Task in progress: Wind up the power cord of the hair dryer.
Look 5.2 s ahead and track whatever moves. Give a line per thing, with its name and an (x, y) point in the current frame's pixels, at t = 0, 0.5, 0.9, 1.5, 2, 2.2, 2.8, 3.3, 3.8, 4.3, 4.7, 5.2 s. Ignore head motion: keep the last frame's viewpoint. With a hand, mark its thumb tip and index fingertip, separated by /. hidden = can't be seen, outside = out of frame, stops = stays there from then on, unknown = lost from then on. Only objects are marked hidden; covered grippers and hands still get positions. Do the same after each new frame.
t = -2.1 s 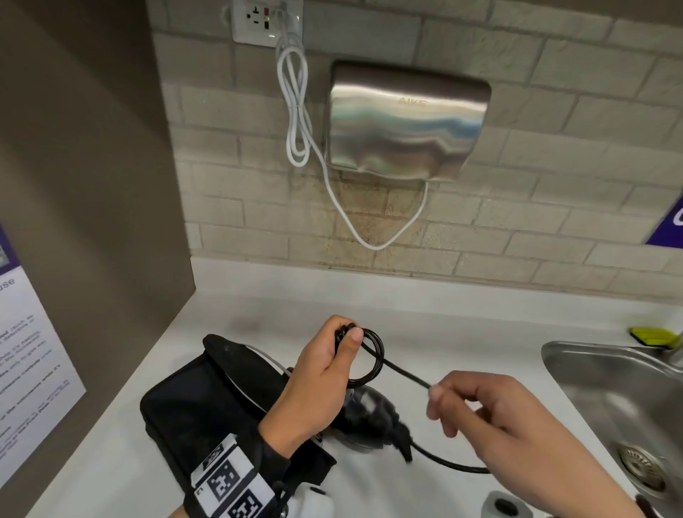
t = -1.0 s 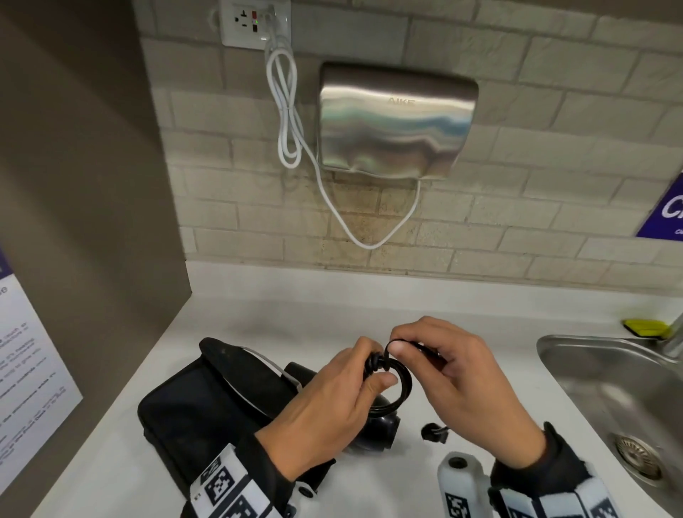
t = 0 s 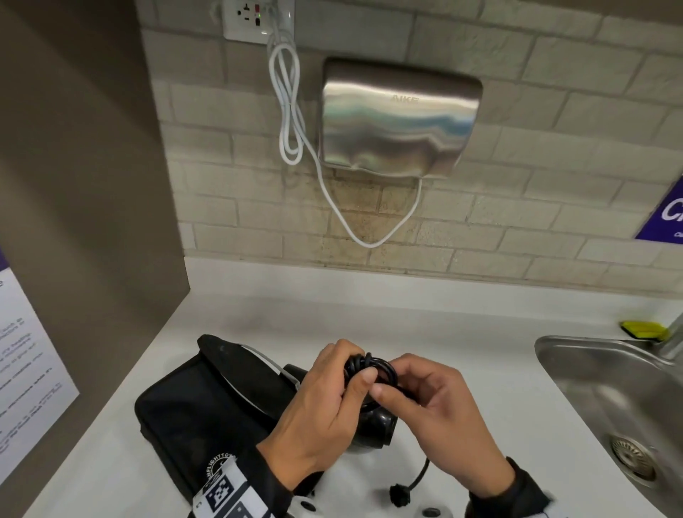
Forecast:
black power cord: (371, 376) (376, 368) (370, 358) (367, 359) (363, 344) (353, 342) (381, 369) (379, 377) (369, 358) (370, 359) (366, 359) (360, 358)
left hand: (373, 369)/(371, 374) (378, 358)/(380, 339) (364, 338)/(371, 331) (361, 332)/(370, 327) (358, 323)/(363, 314) (349, 322)/(354, 310) (385, 352)/(388, 346) (392, 365)/(385, 358) (376, 343)/(368, 340) (369, 333)/(370, 338) (365, 329)/(367, 342) (361, 326)/(371, 319)
right hand: (373, 385)/(374, 383) (383, 374)/(382, 372) (377, 363)/(393, 355) (389, 344)/(404, 394) (436, 368)/(406, 375) (413, 394)/(408, 419) (423, 311)/(418, 329) (403, 325)/(399, 324) (370, 391)/(371, 374) (382, 380)/(374, 371) (367, 387)/(364, 373) (402, 358)/(393, 392)

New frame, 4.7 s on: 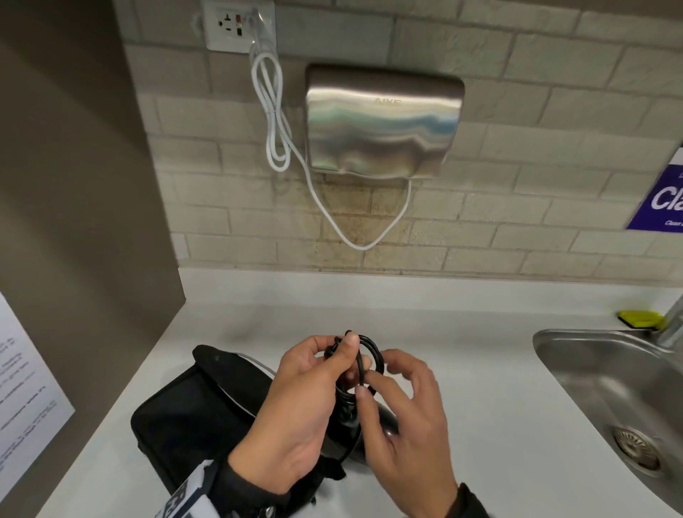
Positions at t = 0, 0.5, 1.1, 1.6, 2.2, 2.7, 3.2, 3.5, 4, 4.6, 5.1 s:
black power cord: (357, 363) (351, 362) (353, 364) (343, 374) (358, 406) (360, 385) (362, 372) (358, 373) (362, 371) (359, 382) (374, 396)
left hand: (355, 332)/(359, 345) (352, 329)/(361, 323) (355, 337)/(362, 335) (344, 342)/(352, 350) (383, 392)/(376, 384) (366, 368)/(367, 360) (369, 357)/(369, 336) (360, 346)/(369, 337) (357, 337)/(371, 351) (366, 338)/(363, 358) (380, 360)/(375, 376)
right hand: (360, 391)/(357, 377) (391, 360)/(385, 395) (429, 347)/(403, 345) (418, 364)/(399, 390) (431, 341)/(410, 349) (363, 426)/(370, 366) (371, 395)/(362, 387) (370, 388)/(359, 373) (378, 379)/(377, 358) (384, 364)/(377, 386) (390, 431)/(404, 422)

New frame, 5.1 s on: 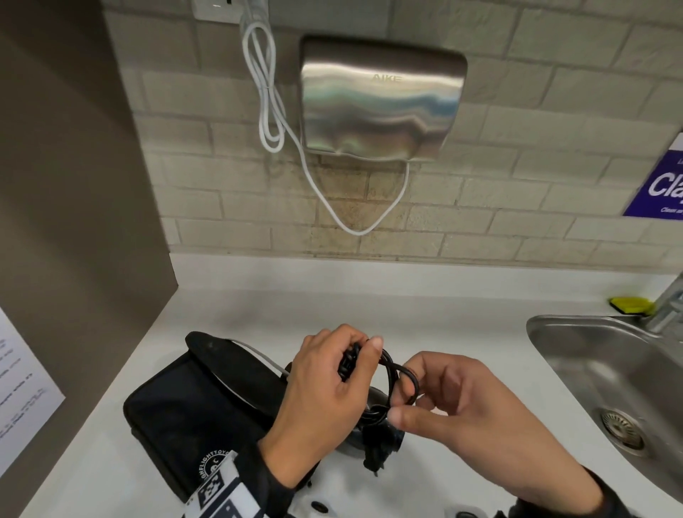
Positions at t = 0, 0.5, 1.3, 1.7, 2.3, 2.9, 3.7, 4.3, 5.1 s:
black power cord: (371, 382) (374, 373) (358, 398) (359, 396) (356, 377) (348, 360) (365, 392) (364, 400) (365, 408)
left hand: (378, 346)/(372, 362) (376, 344)/(378, 356) (387, 392)/(372, 374) (379, 381)/(372, 365) (363, 360)/(362, 337) (352, 345)/(352, 332) (362, 354)/(372, 352) (396, 412)/(394, 369) (371, 379)/(383, 375)
right hand: (388, 417)/(402, 407) (445, 359)/(412, 357) (424, 358)/(415, 380) (416, 346)/(414, 343) (352, 399)/(367, 363) (354, 381)/(363, 373) (372, 375)/(381, 399) (368, 382)/(371, 389) (363, 380)/(363, 384)

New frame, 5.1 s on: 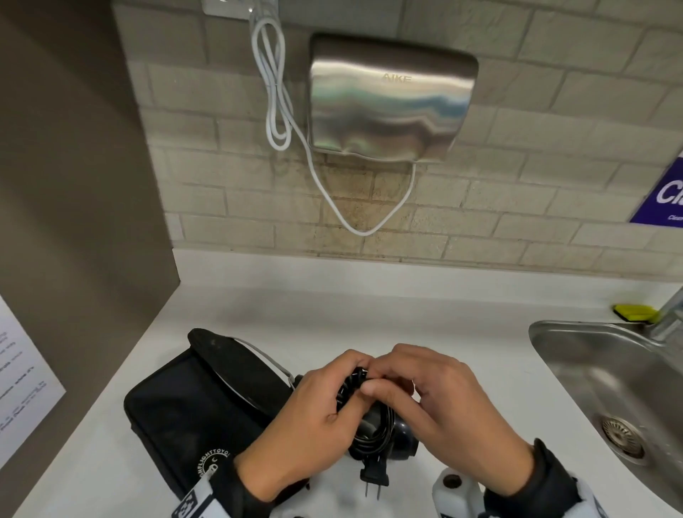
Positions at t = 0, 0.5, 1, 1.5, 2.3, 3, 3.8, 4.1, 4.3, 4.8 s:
black power cord: (368, 411) (350, 388) (353, 393) (352, 391) (359, 389) (360, 397) (352, 392) (351, 391) (349, 392) (346, 393)
left hand: (375, 382)/(387, 379) (348, 361)/(366, 360) (347, 361)/(363, 360) (345, 353)/(366, 359) (355, 368)/(370, 355) (360, 434)/(370, 364) (357, 361)/(366, 356) (353, 359)/(362, 351) (349, 361)/(357, 356) (347, 361)/(357, 359)
right hand: (367, 383)/(366, 387) (408, 391)/(401, 391) (389, 415)/(378, 403) (370, 415)/(357, 397) (376, 406)/(366, 401) (412, 332)/(415, 367) (411, 347)/(410, 357) (388, 342)/(379, 348) (374, 346)/(355, 356) (367, 366)/(337, 374)

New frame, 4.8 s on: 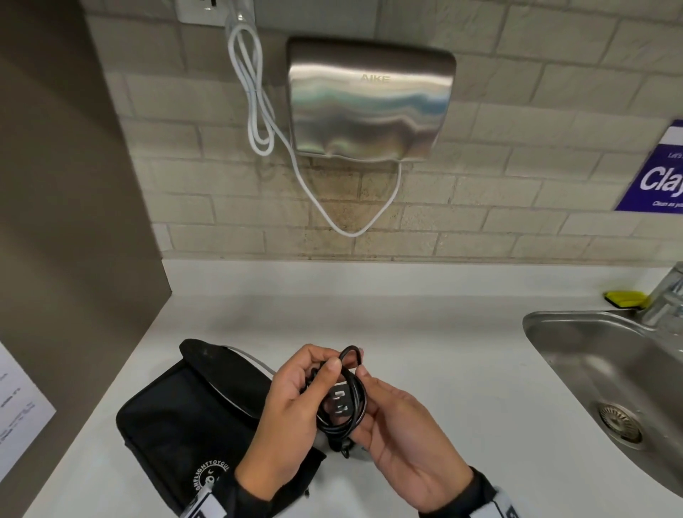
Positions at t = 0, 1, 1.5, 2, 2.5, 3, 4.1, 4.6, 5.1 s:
black power cord: (338, 397) (341, 388) (341, 391) (346, 389) (351, 393) (352, 398) (351, 386) (345, 392) (347, 393)
left hand: (338, 365)/(348, 362) (339, 354)/(342, 353) (341, 363)/(347, 355) (358, 383)/(360, 354) (362, 385)/(354, 375) (357, 385)/(351, 381) (346, 373)/(354, 384) (334, 380)/(337, 383) (357, 398)/(328, 390)
right hand: (359, 368)/(330, 378) (344, 412)/(339, 384) (376, 375)/(358, 381) (412, 356)/(375, 356) (405, 330)/(378, 342) (398, 349)/(386, 343) (378, 389)/(367, 369) (370, 387)/(360, 369) (380, 387)/(363, 373)

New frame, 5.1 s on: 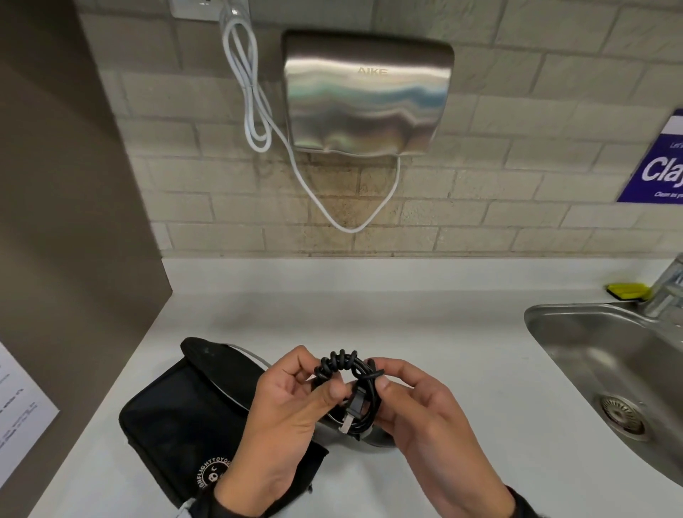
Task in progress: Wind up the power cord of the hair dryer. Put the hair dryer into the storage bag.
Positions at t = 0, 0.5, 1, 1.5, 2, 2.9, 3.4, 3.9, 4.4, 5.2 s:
black hair dryer: (371, 434) (371, 434) (371, 434) (371, 434) (371, 434) (371, 408) (440, 367) (470, 357) hidden hidden
black power cord: (348, 389) (352, 387) (350, 391) (349, 391) (355, 392) (373, 496) (317, 495) (329, 489) hidden hidden
black storage bag with silver lining: (201, 419) (201, 419) (201, 419) (201, 419) (201, 419) (201, 419) (201, 419) (231, 440) (212, 432) (208, 438)
left hand: (357, 394)/(328, 386) (352, 379)/(351, 380) (341, 416)/(347, 401) (340, 418)/(351, 399) (344, 421)/(349, 391) (357, 508)/(358, 470) (288, 493)/(307, 461) (241, 370)/(252, 359) (239, 300)/(235, 299) (240, 297)/(238, 299)
right hand: (381, 383)/(364, 368) (384, 385)/(375, 358) (373, 380)/(375, 356) (377, 387)/(374, 357) (388, 394)/(382, 373) (373, 428)/(354, 461) (415, 411)/(406, 397) (440, 417)/(439, 387) unknown

